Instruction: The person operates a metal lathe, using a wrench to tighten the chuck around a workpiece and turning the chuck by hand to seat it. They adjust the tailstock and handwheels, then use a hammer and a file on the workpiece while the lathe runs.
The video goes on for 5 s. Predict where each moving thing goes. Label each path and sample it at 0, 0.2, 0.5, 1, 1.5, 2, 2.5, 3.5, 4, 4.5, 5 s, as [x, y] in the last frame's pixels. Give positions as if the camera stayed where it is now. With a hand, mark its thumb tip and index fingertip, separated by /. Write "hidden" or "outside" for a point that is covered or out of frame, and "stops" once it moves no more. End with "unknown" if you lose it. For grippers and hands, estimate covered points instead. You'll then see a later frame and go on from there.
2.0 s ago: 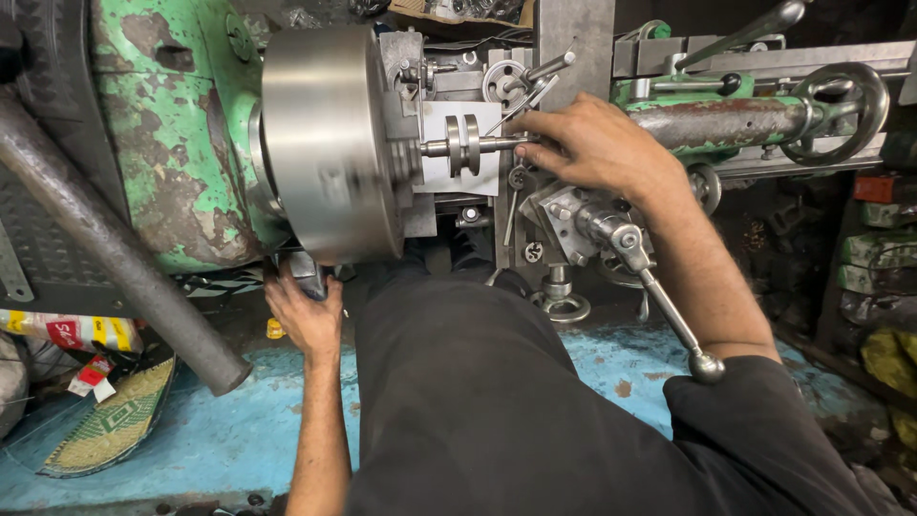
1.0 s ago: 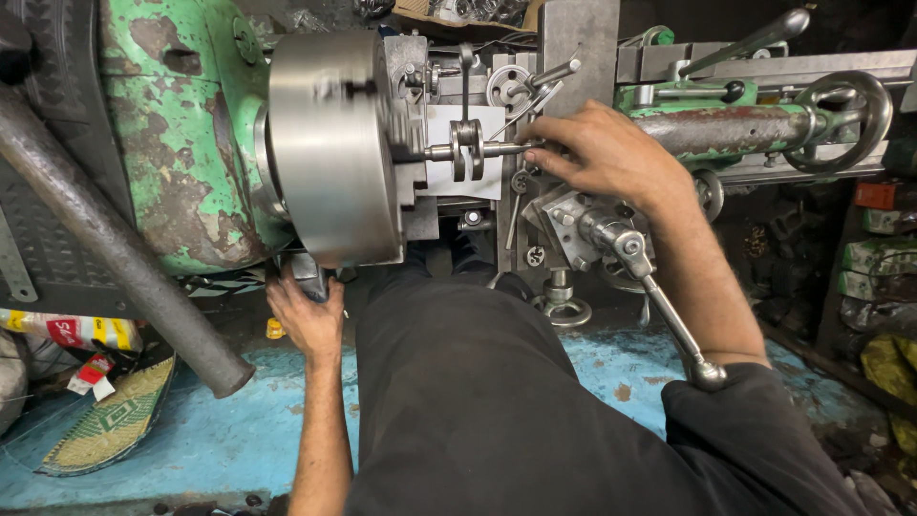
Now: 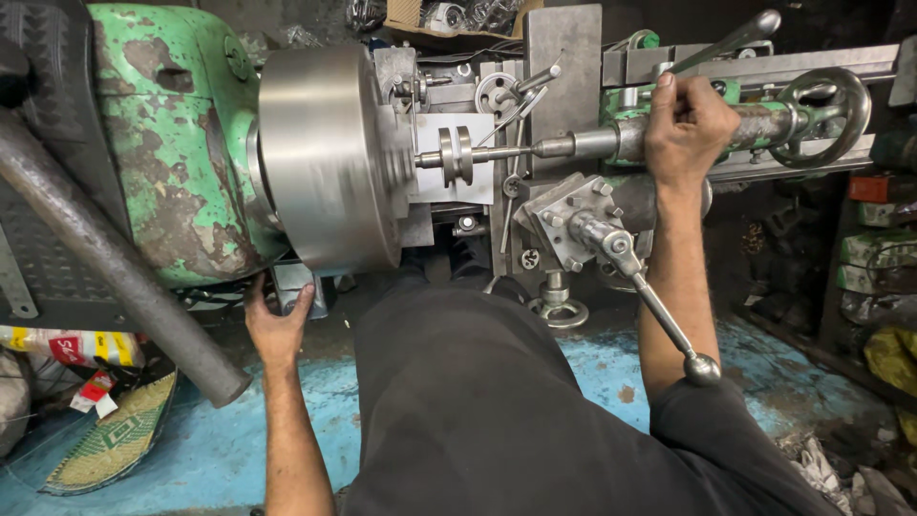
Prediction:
steel T-handle chuck wrench: hidden hidden hidden hidden hidden hidden hidden [399, 271] [431, 337] [578, 326] [783, 341]
left hand: [310, 288]/[262, 272] [316, 291]/[263, 272] [320, 290]/[264, 273] [332, 287]/[273, 275] [332, 285]/[273, 276] [334, 289]/[274, 279] [384, 280]/[369, 263] [384, 277]/[373, 264] [432, 346]/[416, 328] [335, 333]/[294, 308] [318, 251]/[275, 215]
right hand: [669, 75]/[667, 99] [669, 74]/[668, 101] [671, 78]/[670, 103] [679, 75]/[674, 98] [692, 80]/[685, 98] [702, 79]/[691, 110] [700, 83]/[693, 102] [706, 139]/[699, 129] [473, 384]/[453, 336] [606, 361]/[612, 342] [771, 327]/[779, 344]

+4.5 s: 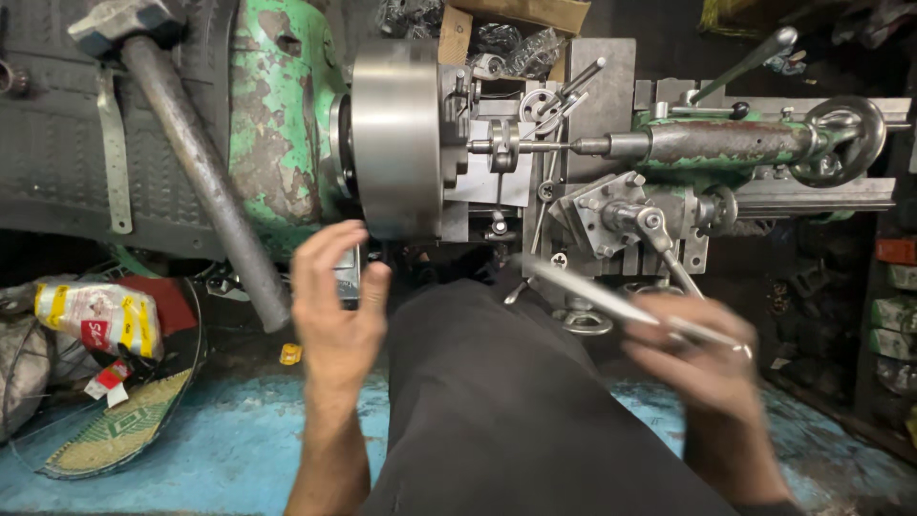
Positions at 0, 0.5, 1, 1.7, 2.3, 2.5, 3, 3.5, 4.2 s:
steel T-handle chuck wrench: [609, 302] [814, 341] [781, 291] [729, 314] [729, 310] [728, 308] [724, 302] [717, 302] [730, 317]
left hand: [390, 266]/[361, 234] [381, 202]/[352, 162] [365, 110]/[371, 73] [361, 117]/[374, 86] [358, 143]/[366, 108] [365, 184]/[354, 149] [369, 225]/[368, 225] [411, 265]/[406, 253] [460, 231]/[456, 230]
right hand: [636, 338]/[642, 317] [800, 326]/[810, 345] [761, 331]/[777, 354] [760, 336]/[778, 356] [761, 333]/[779, 348] [759, 330]/[781, 345] [754, 321]/[776, 340] [749, 320]/[775, 338] [762, 349]/[771, 368]

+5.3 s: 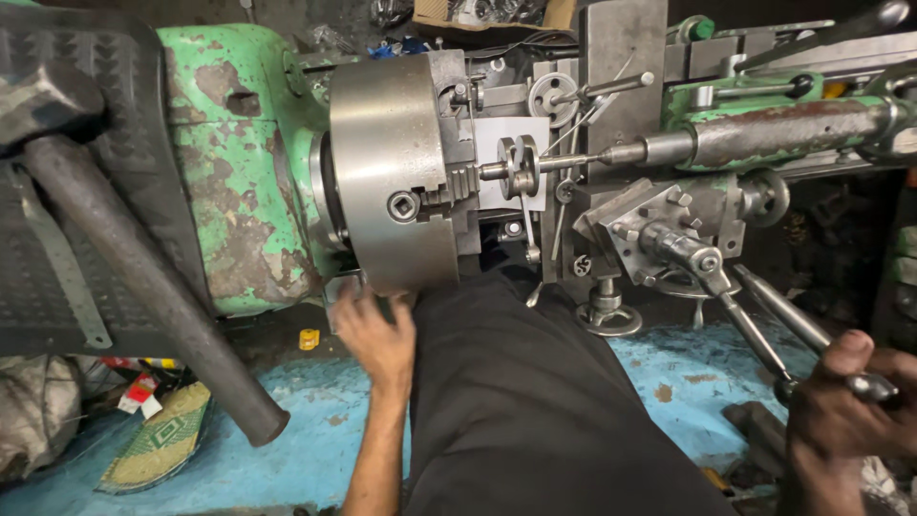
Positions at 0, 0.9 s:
left hand: [397, 299]/[371, 287] [356, 306]/[314, 289]
right hand: [850, 364]/[839, 385] [886, 338]/[879, 371]

